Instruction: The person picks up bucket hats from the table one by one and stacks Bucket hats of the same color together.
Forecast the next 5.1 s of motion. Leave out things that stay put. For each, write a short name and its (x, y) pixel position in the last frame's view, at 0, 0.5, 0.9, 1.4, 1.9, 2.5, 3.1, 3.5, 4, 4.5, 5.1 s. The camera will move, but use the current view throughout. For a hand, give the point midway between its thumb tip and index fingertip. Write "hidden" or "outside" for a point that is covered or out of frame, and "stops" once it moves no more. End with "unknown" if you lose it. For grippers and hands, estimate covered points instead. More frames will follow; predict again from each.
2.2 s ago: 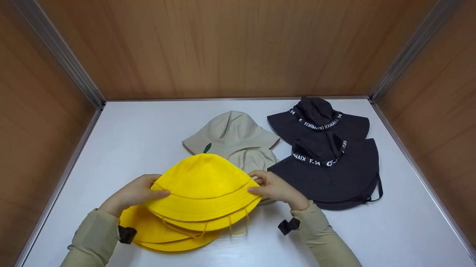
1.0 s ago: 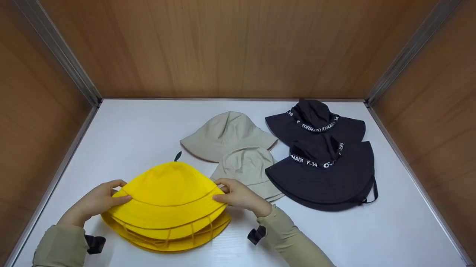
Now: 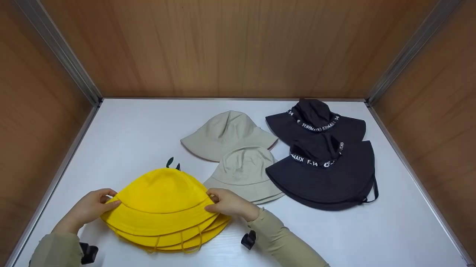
yellow bucket hat with green sprout: (161, 203) (163, 205) (164, 205) (165, 202) (150, 195) stops
left hand: (118, 201) (117, 200) (118, 201) (118, 195) (131, 186) (186, 194) (205, 196) (204, 163) (181, 131) (181, 140) (187, 138)
right hand: (201, 206) (207, 210) (209, 210) (210, 209) (223, 200) (260, 187) (292, 178) stops

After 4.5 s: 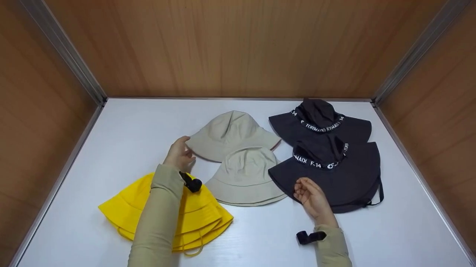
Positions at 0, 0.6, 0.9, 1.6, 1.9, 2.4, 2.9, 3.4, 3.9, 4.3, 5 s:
beige bucket hat with pink lining: (233, 135) (233, 134) (233, 133) (235, 130) (230, 120) (211, 116) (221, 117) (235, 140) (242, 154) (248, 151) (271, 174)
left hand: (183, 140) (190, 139) (200, 141) (205, 136) (202, 126) (198, 121) (207, 122) (216, 137) (210, 150) (203, 152) (222, 156)
right hand: (297, 182) (297, 181) (297, 181) (297, 182) (297, 181) (295, 180) (292, 165) (277, 163) (275, 169) (282, 164) (298, 175)

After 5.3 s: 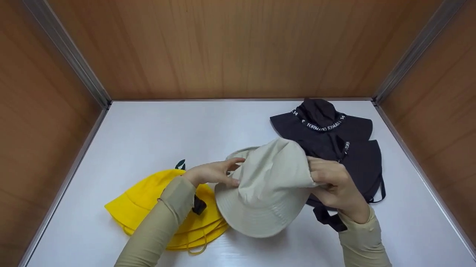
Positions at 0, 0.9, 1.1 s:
beige bucket hat with pink lining: (266, 187) (246, 154) (235, 145)
left hand: (240, 171) (199, 154) (188, 146)
right hand: (298, 183) (283, 153) (276, 147)

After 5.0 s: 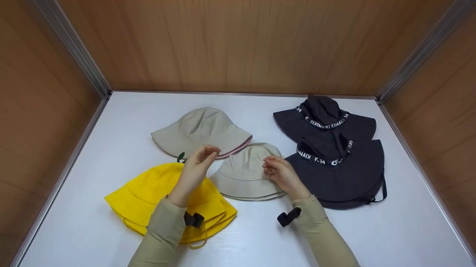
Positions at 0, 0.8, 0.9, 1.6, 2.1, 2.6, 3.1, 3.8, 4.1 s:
plain light beige bucket hat: (249, 172) (249, 172) (249, 172) (249, 172) (249, 172) (250, 170) (252, 171) (249, 165) (248, 148)
left hand: (214, 152) (232, 173) stops
right hand: (263, 161) (280, 175) (280, 173) (269, 172) (268, 154) (268, 155) (266, 154) (267, 146) (270, 135)

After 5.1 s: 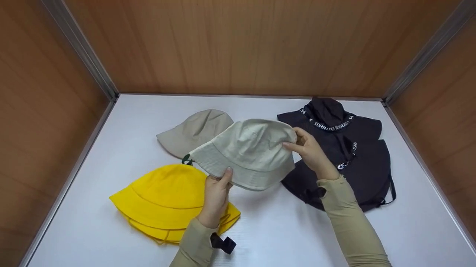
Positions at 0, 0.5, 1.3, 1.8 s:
plain light beige bucket hat: (248, 154) (248, 151) (250, 150) (265, 156)
left hand: (228, 164) (224, 160) (214, 162) (217, 157)
right hand: (281, 140) (289, 156) (293, 162) (304, 159)

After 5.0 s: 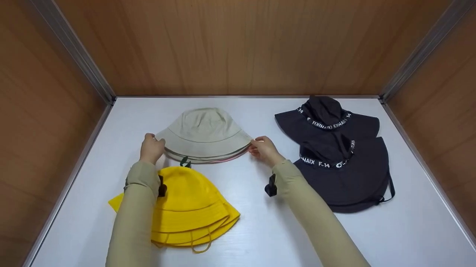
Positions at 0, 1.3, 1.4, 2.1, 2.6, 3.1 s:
left hand: (154, 137) (240, 172) (242, 174) (245, 186) stops
right hand: (249, 141) (281, 170) (284, 173) (331, 180) (376, 164) (385, 166)

